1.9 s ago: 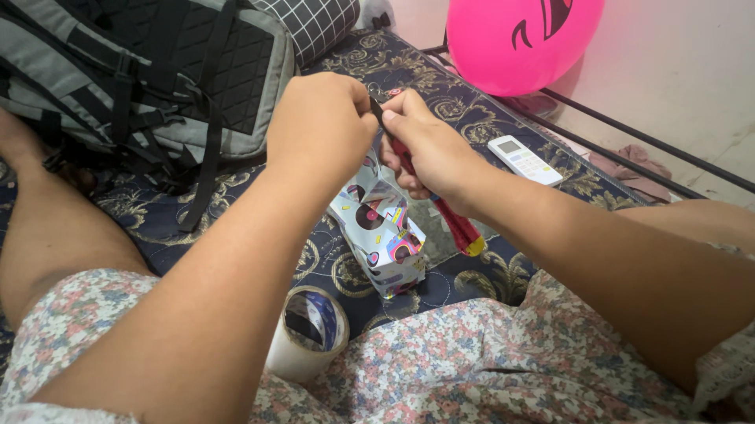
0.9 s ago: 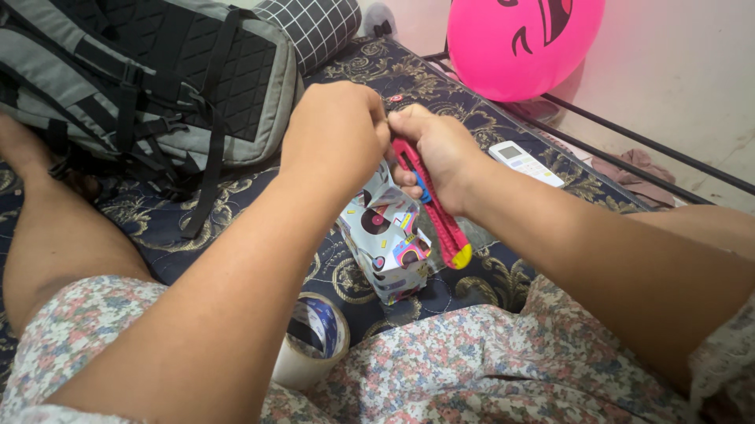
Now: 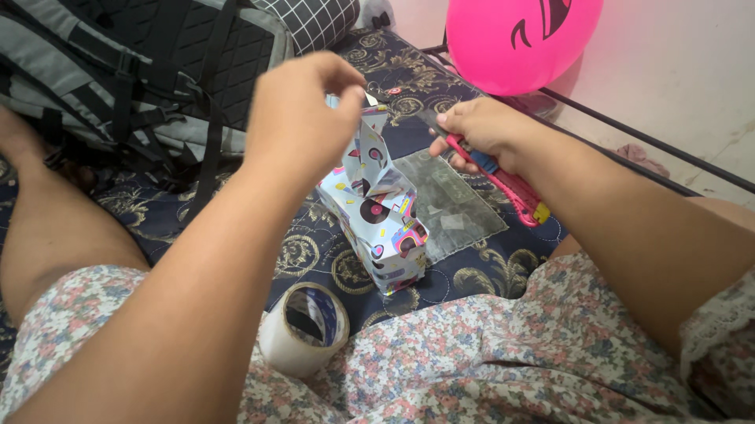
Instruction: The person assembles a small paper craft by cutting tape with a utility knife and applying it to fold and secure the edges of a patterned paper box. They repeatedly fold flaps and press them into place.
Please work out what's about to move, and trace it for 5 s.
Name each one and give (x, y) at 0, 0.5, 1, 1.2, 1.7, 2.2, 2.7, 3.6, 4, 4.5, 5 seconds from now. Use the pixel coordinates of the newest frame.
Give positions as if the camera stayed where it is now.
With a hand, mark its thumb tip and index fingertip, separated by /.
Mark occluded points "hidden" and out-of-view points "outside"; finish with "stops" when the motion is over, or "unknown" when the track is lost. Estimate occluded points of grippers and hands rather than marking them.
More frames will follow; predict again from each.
pink utility knife: (490, 168) (463, 137) (480, 147) (476, 141) (470, 121) (528, 157) (513, 185) (473, 217) (479, 212) stops
roll of clear tape: (303, 329) (303, 329) (303, 329) (303, 329) (303, 329) (303, 329) (310, 333) hidden (267, 212) hidden hidden
patterned paper gift box with pleated fan top: (374, 210) (374, 210) (374, 210) (374, 210) (374, 210) (374, 210) (374, 210) (374, 210) (374, 210) (374, 210) (394, 186)
left hand: (357, 85)/(355, 78) (410, 74)/(390, 86) (417, 79)/(404, 95) (406, 77)/(401, 90) (392, 85)/(394, 108) (304, 74)/(310, 96) (318, 325)/(290, 314) (329, 132)/(347, 103) (284, 167)/(263, 159) (328, 171)/(298, 144) (344, 142)/(321, 113)
right hand: (443, 114)/(438, 132) (430, 56)/(424, 88) (423, 74)/(428, 108) (430, 54)/(411, 86) (410, 85)/(386, 84) (444, 117)/(436, 114) (457, 167)/(458, 162) (441, 211)/(437, 194) (417, 167)/(408, 164) (379, 126)/(374, 117) (424, 131)/(390, 110)

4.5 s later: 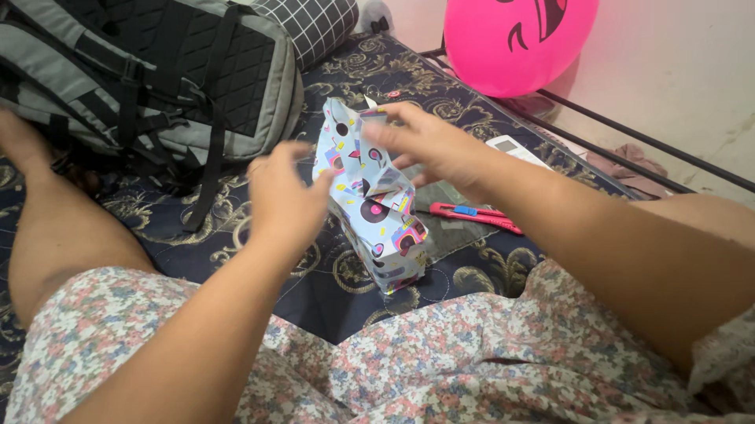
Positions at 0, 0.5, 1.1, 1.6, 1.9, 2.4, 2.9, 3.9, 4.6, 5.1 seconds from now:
patterned paper gift box with pleated fan top: (372, 200) (391, 193) (412, 202) (398, 202) (378, 183) (373, 191) (376, 192) stops
left hand: (328, 177)/(299, 150) (344, 148)/(321, 120) (370, 232)/(358, 196) (369, 234)/(329, 189) (372, 225)/(329, 183) (285, 184)/(278, 173) (282, 174)/(282, 174) (330, 145)/(291, 134) (320, 133)/(312, 138) (333, 132)/(319, 134)
right hand: (377, 132)/(373, 123) (422, 137)/(388, 116) (447, 131)/(413, 124) (431, 124)/(434, 126) (425, 111)/(423, 112) (471, 119)/(455, 128) (443, 130)/(450, 145) (436, 127)/(446, 143) (437, 128)/(432, 128) (417, 125)/(415, 120)

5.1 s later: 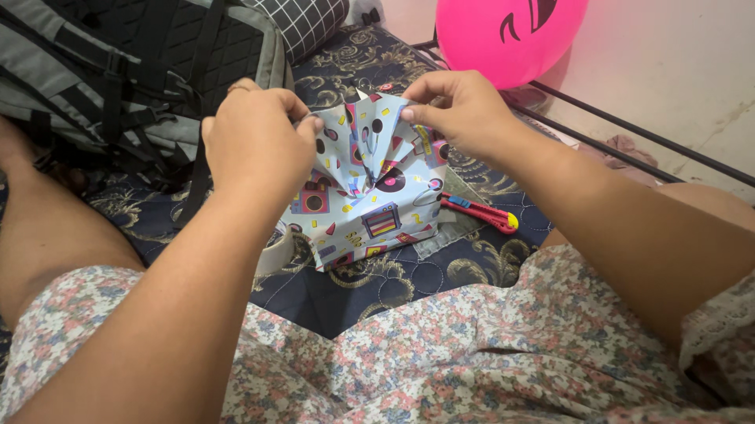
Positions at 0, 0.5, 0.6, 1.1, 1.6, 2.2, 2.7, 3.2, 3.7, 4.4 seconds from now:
patterned paper gift box with pleated fan top: (368, 186) (368, 186) (368, 186) (367, 186) (365, 185) (361, 184) (363, 186) (361, 188) (356, 170) (350, 173)
left hand: (318, 123)/(303, 126) (351, 144)/(329, 118) (352, 139)/(333, 111) (342, 122)/(331, 98) (352, 138)/(332, 120) (357, 138)/(325, 121) (259, 142)/(261, 146) (335, 222)/(292, 204) (351, 219)/(318, 201) (321, 171)/(313, 176)
right hand: (405, 116)/(402, 110) (399, 122)/(394, 113) (399, 122)/(395, 113) (398, 121)/(394, 117) (399, 123)/(395, 104) (397, 131)/(393, 106) (413, 149)/(414, 129) (423, 147)/(428, 162) (419, 138)/(419, 157) (402, 157)/(407, 174)

